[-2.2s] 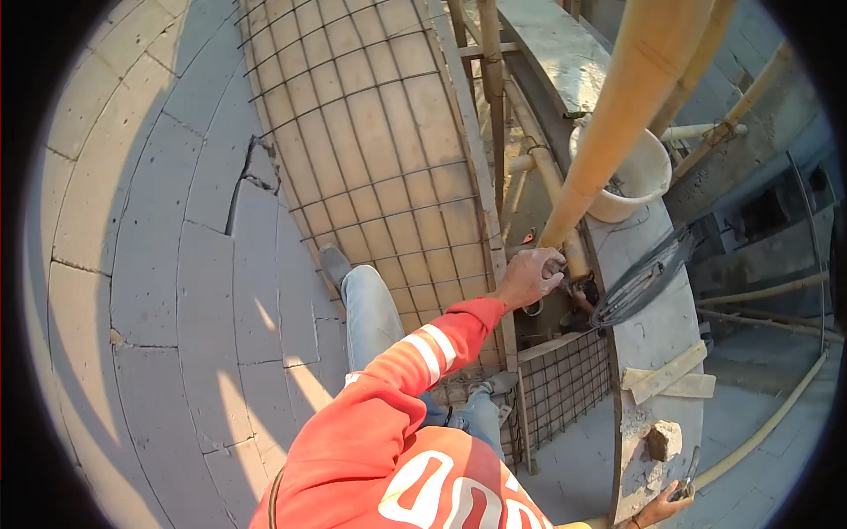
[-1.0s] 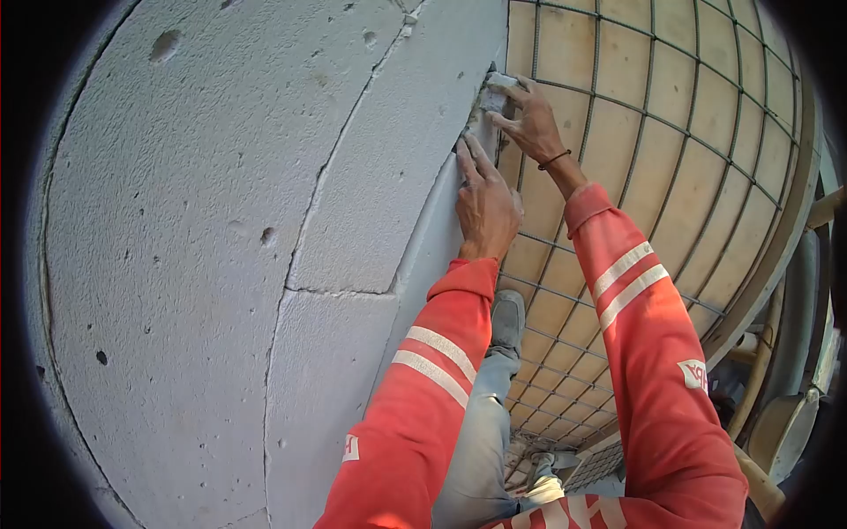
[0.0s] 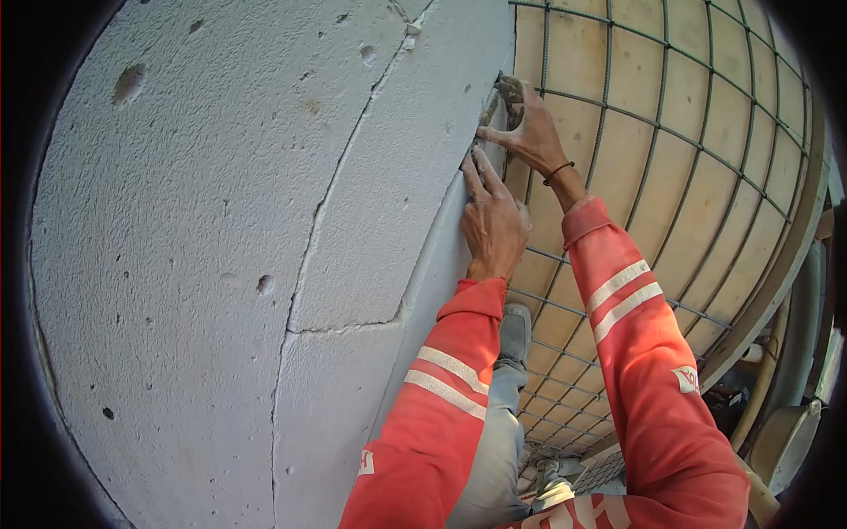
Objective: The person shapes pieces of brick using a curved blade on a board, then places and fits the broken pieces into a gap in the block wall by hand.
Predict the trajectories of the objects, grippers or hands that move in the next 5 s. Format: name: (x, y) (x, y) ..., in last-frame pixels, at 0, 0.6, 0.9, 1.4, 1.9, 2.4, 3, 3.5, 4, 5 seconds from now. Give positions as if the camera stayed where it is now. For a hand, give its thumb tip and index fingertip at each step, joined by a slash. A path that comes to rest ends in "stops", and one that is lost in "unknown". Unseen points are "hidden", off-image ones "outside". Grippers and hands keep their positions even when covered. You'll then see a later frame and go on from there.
small gray brick piece: (495, 108) (485, 123) stops
left hand: (514, 199)/(474, 149) (653, 387)/(650, 345) (697, 508)/(709, 489) unknown
right hand: (482, 122)/(507, 82) (626, 463)/(636, 454) outside outside outside unknown

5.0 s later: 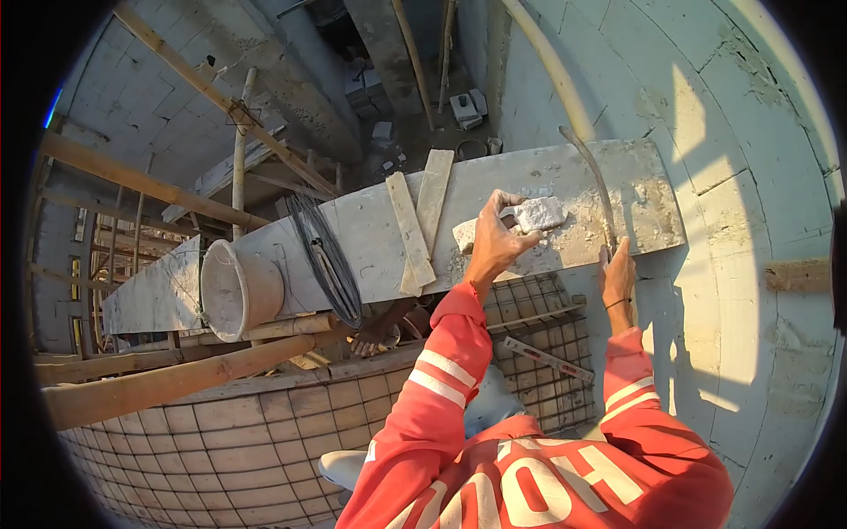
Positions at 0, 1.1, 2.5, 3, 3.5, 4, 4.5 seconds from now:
large pale brick chunk: (539, 214) (269, 508) outside stops
angular gray brick piece: hidden hidden (249, 525) outside stops
left hand: (540, 229)/(522, 202) (278, 509)/(270, 510) outside outside outside outside outside
right hand: (605, 246)/(619, 241) (271, 502)/(258, 488) (247, 526)/(250, 523) outside outside stops

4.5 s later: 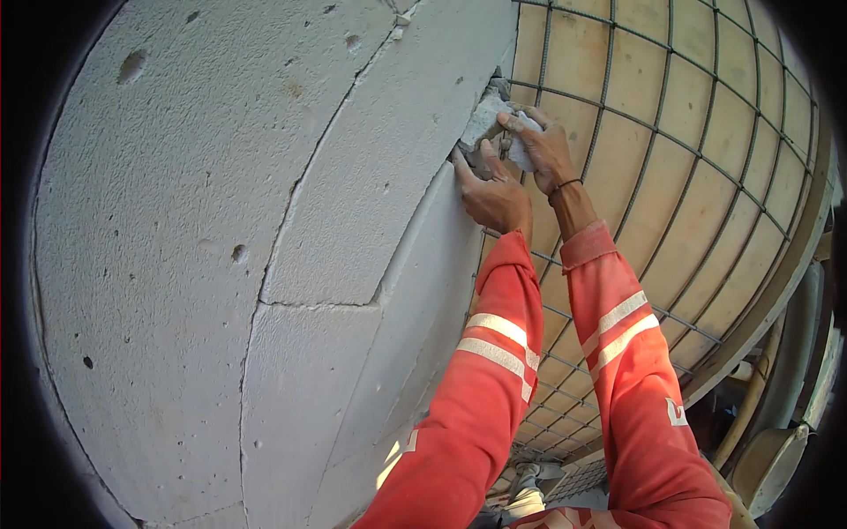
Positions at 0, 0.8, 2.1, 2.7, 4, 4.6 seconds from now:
angular gray brick piece: (524, 143) (579, 152) (548, 117) (515, 115) (636, 286) (507, 89)
left hand: (485, 137)/(451, 141) (498, 184)/(447, 145) (498, 192)/(449, 151) (500, 198)/(449, 153) (624, 342)/(611, 306) (573, 267)/(564, 246)
right hand: (502, 111)/(505, 108) (575, 133)/(589, 131) (542, 99)/(543, 110) (514, 108)/(523, 114) (640, 293)/(646, 267) (507, 80)/(513, 69)

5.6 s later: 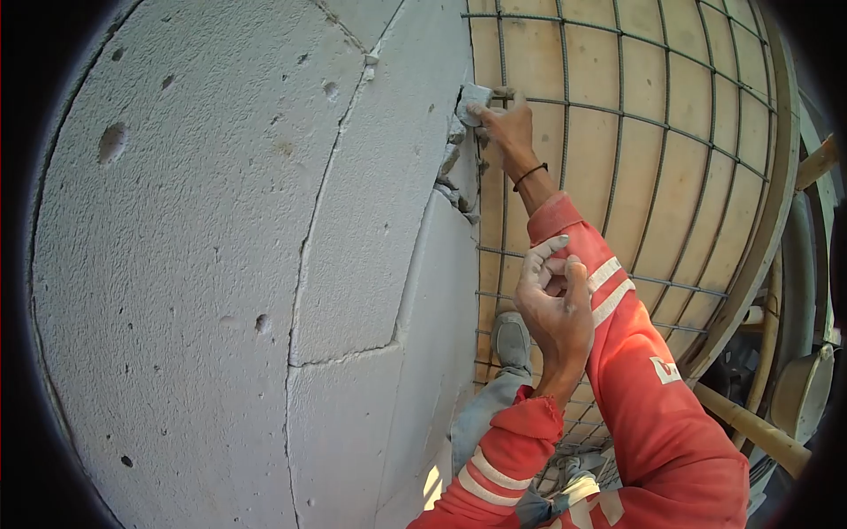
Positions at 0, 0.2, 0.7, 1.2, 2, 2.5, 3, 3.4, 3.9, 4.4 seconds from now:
angular gray brick piece: (474, 104) (472, 106) (471, 107) (472, 105) (470, 100) (480, 101) (537, 104) (466, 125) (471, 102) (466, 128)
left hand: (572, 255)/(564, 238) (566, 248)/(557, 235) (572, 237)/(563, 223) (570, 244)/(561, 230) (556, 246)/(549, 234) (541, 245)/(534, 233) (526, 236)/(520, 224) (547, 232)/(538, 220) (543, 229)/(536, 217) (551, 224)/(543, 212)
right hand: (471, 102)/(493, 94) (469, 103)/(489, 90) (466, 106)/(483, 88) (462, 92)/(493, 89) (453, 84)/(480, 86) (480, 90)/(490, 91) (517, 91)/(523, 95) (471, 106)/(491, 104) (479, 78)/(493, 83) (478, 112)/(496, 111)

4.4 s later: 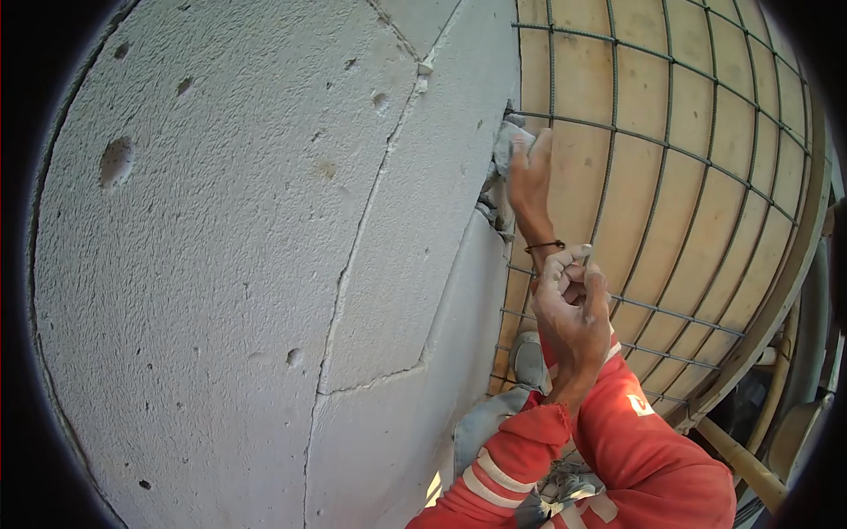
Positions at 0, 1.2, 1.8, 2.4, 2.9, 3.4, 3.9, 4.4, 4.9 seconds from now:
angular gray brick piece: (511, 145) (530, 157) (576, 194) (605, 133) (638, 117) (623, 169) (635, 358) (641, 384) (585, 358)
left hand: (592, 262)/(586, 248) (626, 267)/(622, 253) (577, 255)/(539, 237) (600, 266)/(580, 242) (582, 266)/(565, 246) (586, 280)/(565, 257) (626, 337)/(619, 349) (645, 383)/(644, 358) (582, 357)/(585, 346)
right hand: (525, 131)/(544, 130) (528, 153)/(536, 124) (578, 184)/(577, 162) (593, 113)/(619, 84) (604, 103)/(626, 62) (626, 142)/(614, 157) (654, 329)/(637, 336) (663, 356)/(640, 378) (590, 329)/(591, 349)

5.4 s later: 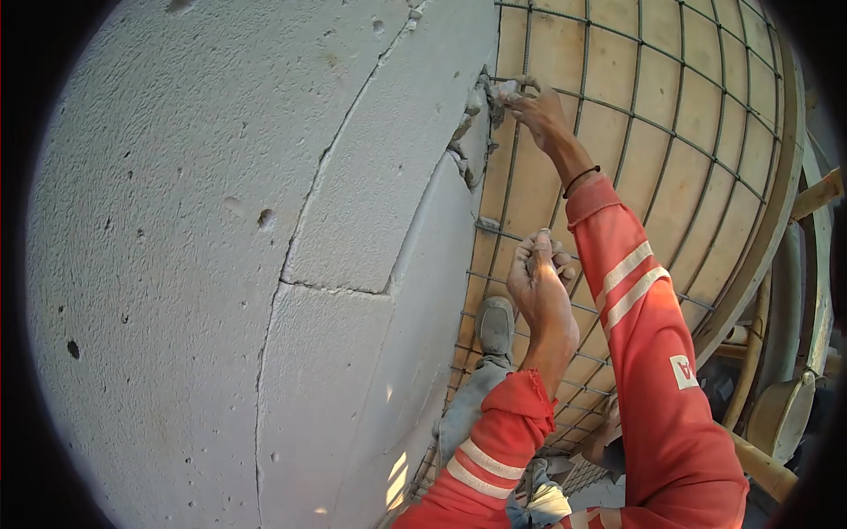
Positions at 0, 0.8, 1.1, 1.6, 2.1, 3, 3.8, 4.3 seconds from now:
angular gray brick piece: (555, 264) (552, 233) (548, 235) (563, 255) (557, 261) (545, 262) (556, 270) (607, 302)
tiny gray brick chip: (503, 91) (486, 84) (486, 83) (483, 81) (483, 81) (483, 81) (483, 81) hidden
left hand: (539, 232)/(545, 232) (536, 203)/(543, 202) (534, 203)/(541, 203) (548, 224)/(556, 222) (542, 233)/(552, 229) (528, 237)/(539, 238) (543, 236)/(554, 232) (620, 297)/(616, 267)
right hand: (499, 89)/(509, 82) (480, 84)/(491, 72) (482, 82)/(489, 72) (497, 166)/(506, 150) (497, 144)/(494, 122) (500, 115)/(500, 102) (497, 123)/(497, 90) (623, 368)/(619, 376)

